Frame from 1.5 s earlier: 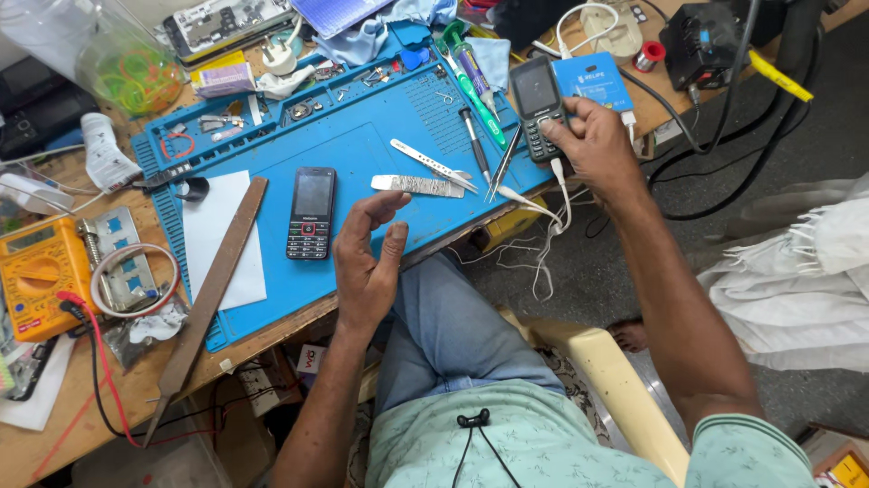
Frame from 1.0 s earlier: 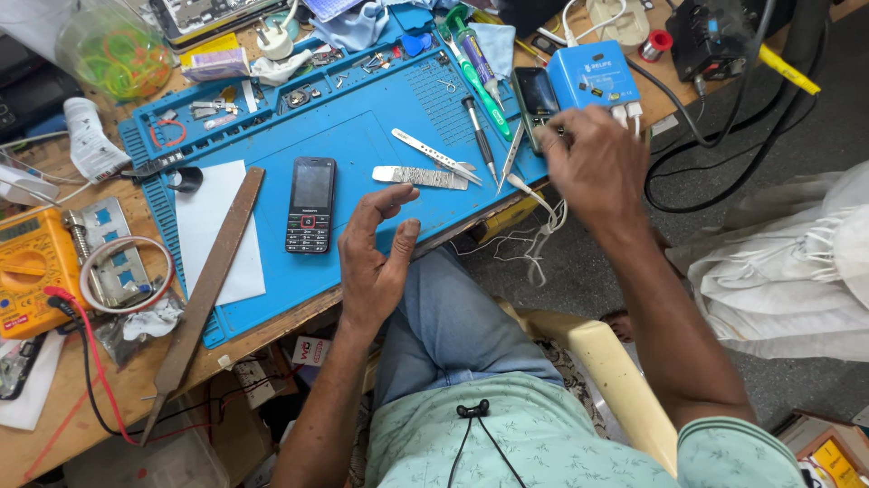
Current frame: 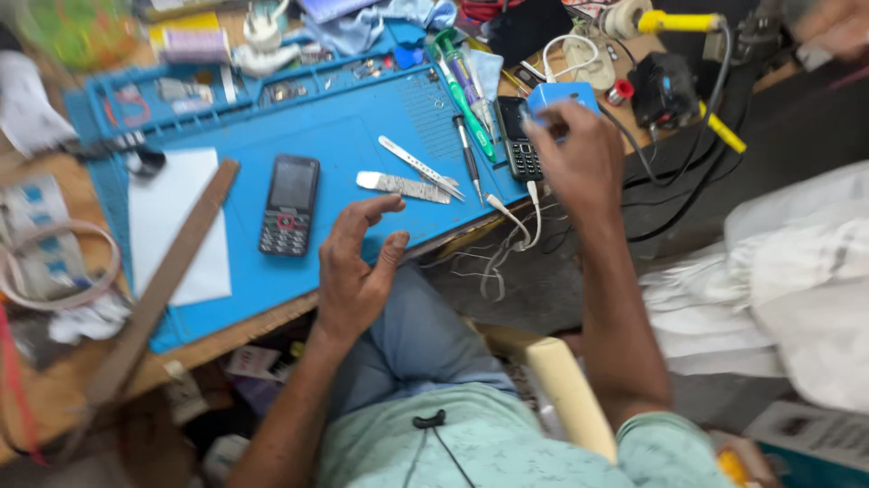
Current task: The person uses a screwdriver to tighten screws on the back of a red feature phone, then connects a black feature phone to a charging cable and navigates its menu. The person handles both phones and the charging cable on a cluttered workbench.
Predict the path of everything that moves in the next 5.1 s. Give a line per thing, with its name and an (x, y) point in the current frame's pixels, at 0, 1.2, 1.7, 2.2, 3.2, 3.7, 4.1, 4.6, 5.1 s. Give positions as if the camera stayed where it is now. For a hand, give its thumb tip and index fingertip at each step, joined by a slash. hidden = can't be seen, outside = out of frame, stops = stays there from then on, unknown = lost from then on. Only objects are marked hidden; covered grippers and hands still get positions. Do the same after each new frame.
black feature phone with dark green edge: (520, 138) (479, 169) (492, 132) (491, 136) (474, 141) (495, 138) stops
left hand: (405, 231)/(395, 197) (499, 202)/(489, 166) (517, 167)/(510, 128) (518, 167)/(512, 126) (504, 169)/(493, 126) (521, 166)/(516, 132) stops
right hand: (520, 133)/(534, 117) (550, 248)/(567, 243) (558, 235)/(559, 230) (572, 229)/(560, 226) (558, 235)/(546, 233) (560, 234)/(549, 234) (560, 233)/(551, 233) (559, 233)/(549, 232) (595, 237)/(561, 234)

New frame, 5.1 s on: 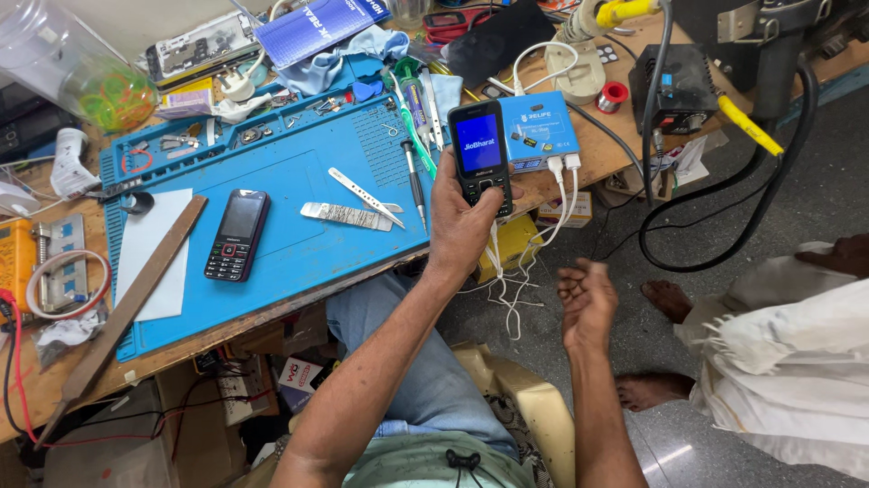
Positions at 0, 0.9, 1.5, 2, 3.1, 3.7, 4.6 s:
left hand: (496, 188)/(488, 152) (494, 188)/(486, 152) (494, 190)/(486, 151) (490, 193)/(465, 144) (484, 183)/(471, 150) (502, 185)/(489, 149) (503, 186)/(500, 155)
right hand: (626, 265)/(586, 260) (687, 302)/(611, 266) (677, 296)/(605, 268) (665, 291)/(599, 267) (637, 282)/(579, 266) (773, 360)/outside (641, 259)/(606, 243)

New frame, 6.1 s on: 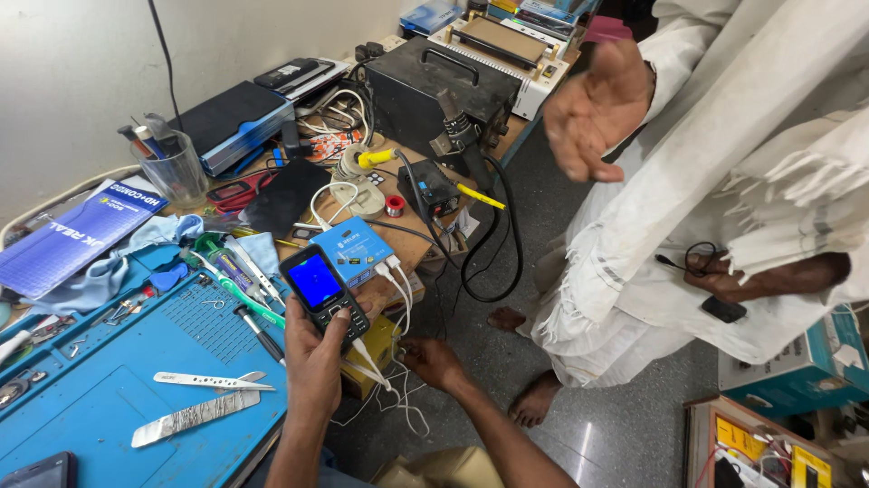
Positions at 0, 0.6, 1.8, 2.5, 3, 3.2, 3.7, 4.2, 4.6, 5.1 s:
black feature phone with dark green edge: (324, 297) (340, 284) (340, 286) (341, 285) (340, 286) (341, 285) (337, 285) (336, 290) stops
left hand: (344, 310)/(326, 284) (344, 301)/(330, 274) (360, 303)/(341, 277) (359, 305)/(338, 273) (361, 304)/(338, 273) (359, 301)/(337, 273) (350, 301)/(320, 272) stops
right hand: (393, 352)/(393, 338) (413, 331)/(410, 340) (402, 339)/(402, 350) (399, 340)/(398, 349) (397, 341)/(397, 350) (397, 340)/(397, 349) (382, 349)/(351, 291) (450, 352)/(416, 312) (445, 350)/(416, 325) (436, 353)/(409, 328)

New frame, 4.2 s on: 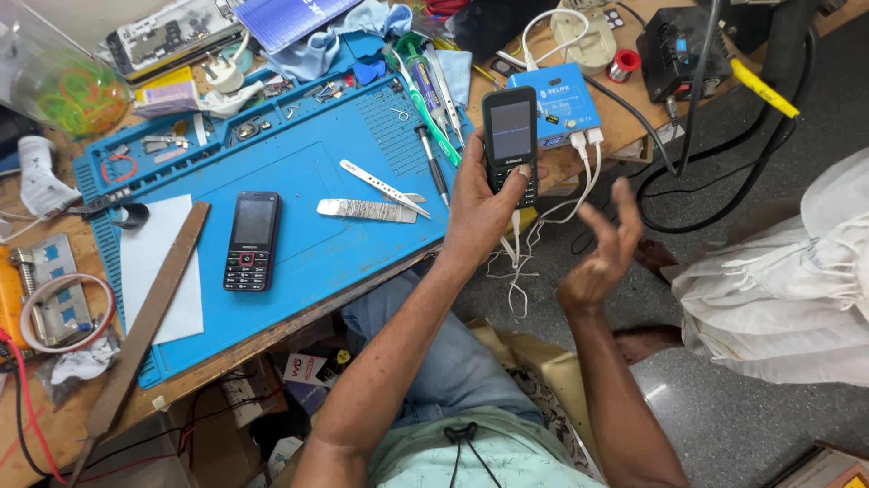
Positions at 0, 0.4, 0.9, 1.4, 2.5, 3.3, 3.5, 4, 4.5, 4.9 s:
left hand: (524, 168)/(513, 124) (523, 170)/(513, 134) (523, 170)/(510, 132) (521, 171)/(509, 131) (514, 172)/(484, 117) (513, 173)/(488, 115) (513, 172)/(488, 115) (512, 175)/(485, 115) (512, 177)/(483, 114) (516, 173)/(490, 118)
right hand: (605, 262)/(582, 205) (594, 257)/(570, 218) (584, 255)/(561, 217) (582, 254)/(559, 216) (542, 223)/(526, 156) (572, 262)/(609, 202) (573, 255)/(609, 197) (557, 256)/(589, 200) stops

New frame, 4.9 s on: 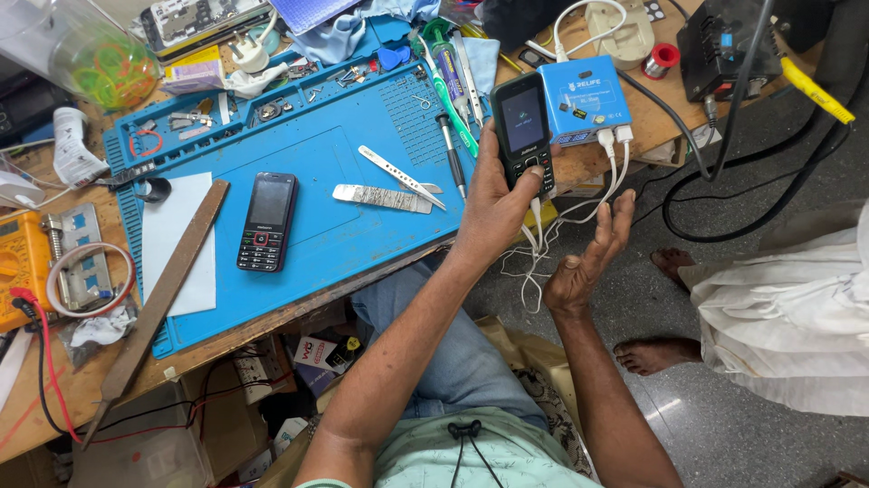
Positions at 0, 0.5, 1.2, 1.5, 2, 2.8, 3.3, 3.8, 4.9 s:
left hand: (538, 169)/(514, 111) (544, 163)/(529, 117) (541, 163)/(528, 117) (538, 163)/(524, 115) (533, 164)/(515, 109) (516, 147)/(518, 113) (507, 144)/(505, 115) stops
right hand: (574, 259)/(606, 201) (572, 258)/(602, 201) (572, 255)/(598, 199) (572, 256)/(598, 200) (570, 256)/(595, 200) (582, 243)/(584, 178) (552, 186)/(540, 120) (550, 181)/(539, 114) (557, 202)/(570, 128)

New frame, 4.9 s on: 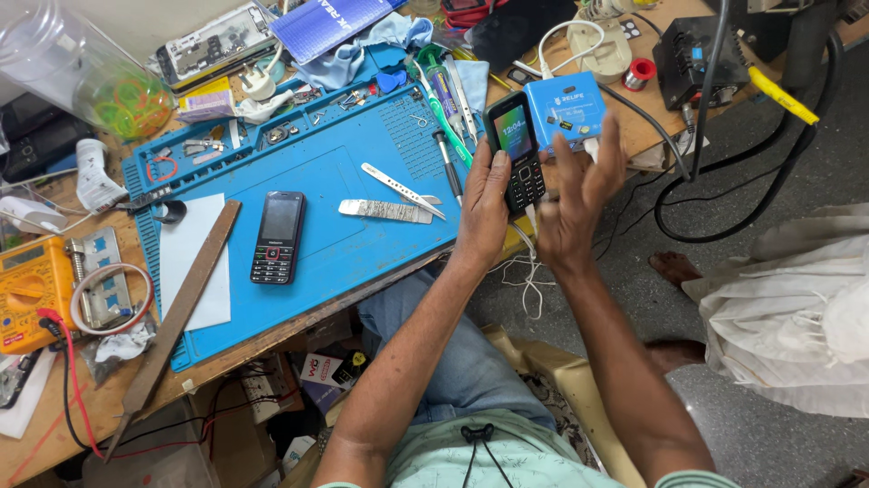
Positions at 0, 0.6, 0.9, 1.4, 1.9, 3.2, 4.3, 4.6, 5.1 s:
black feature phone with dark green edge: (516, 153) (515, 151) (516, 150) (516, 152) (517, 151) (521, 169) (496, 131) (603, 84) hidden
left hand: (500, 153)/(506, 125) (500, 153)/(514, 128) (501, 151)/(510, 125) (537, 174)/(517, 133) (537, 180)/(509, 127) (519, 175)/(516, 139) (450, 130)/(497, 98) (591, 99)/(569, 12) unknown
right hand: (550, 208)/(558, 139) (568, 263)/(583, 215) (564, 255)/(574, 207) (578, 237)/(584, 179) (548, 207)/(520, 153) (538, 233)/(534, 236) (528, 264)/(527, 254) (517, 262)/(513, 252) (520, 253)/(517, 243)

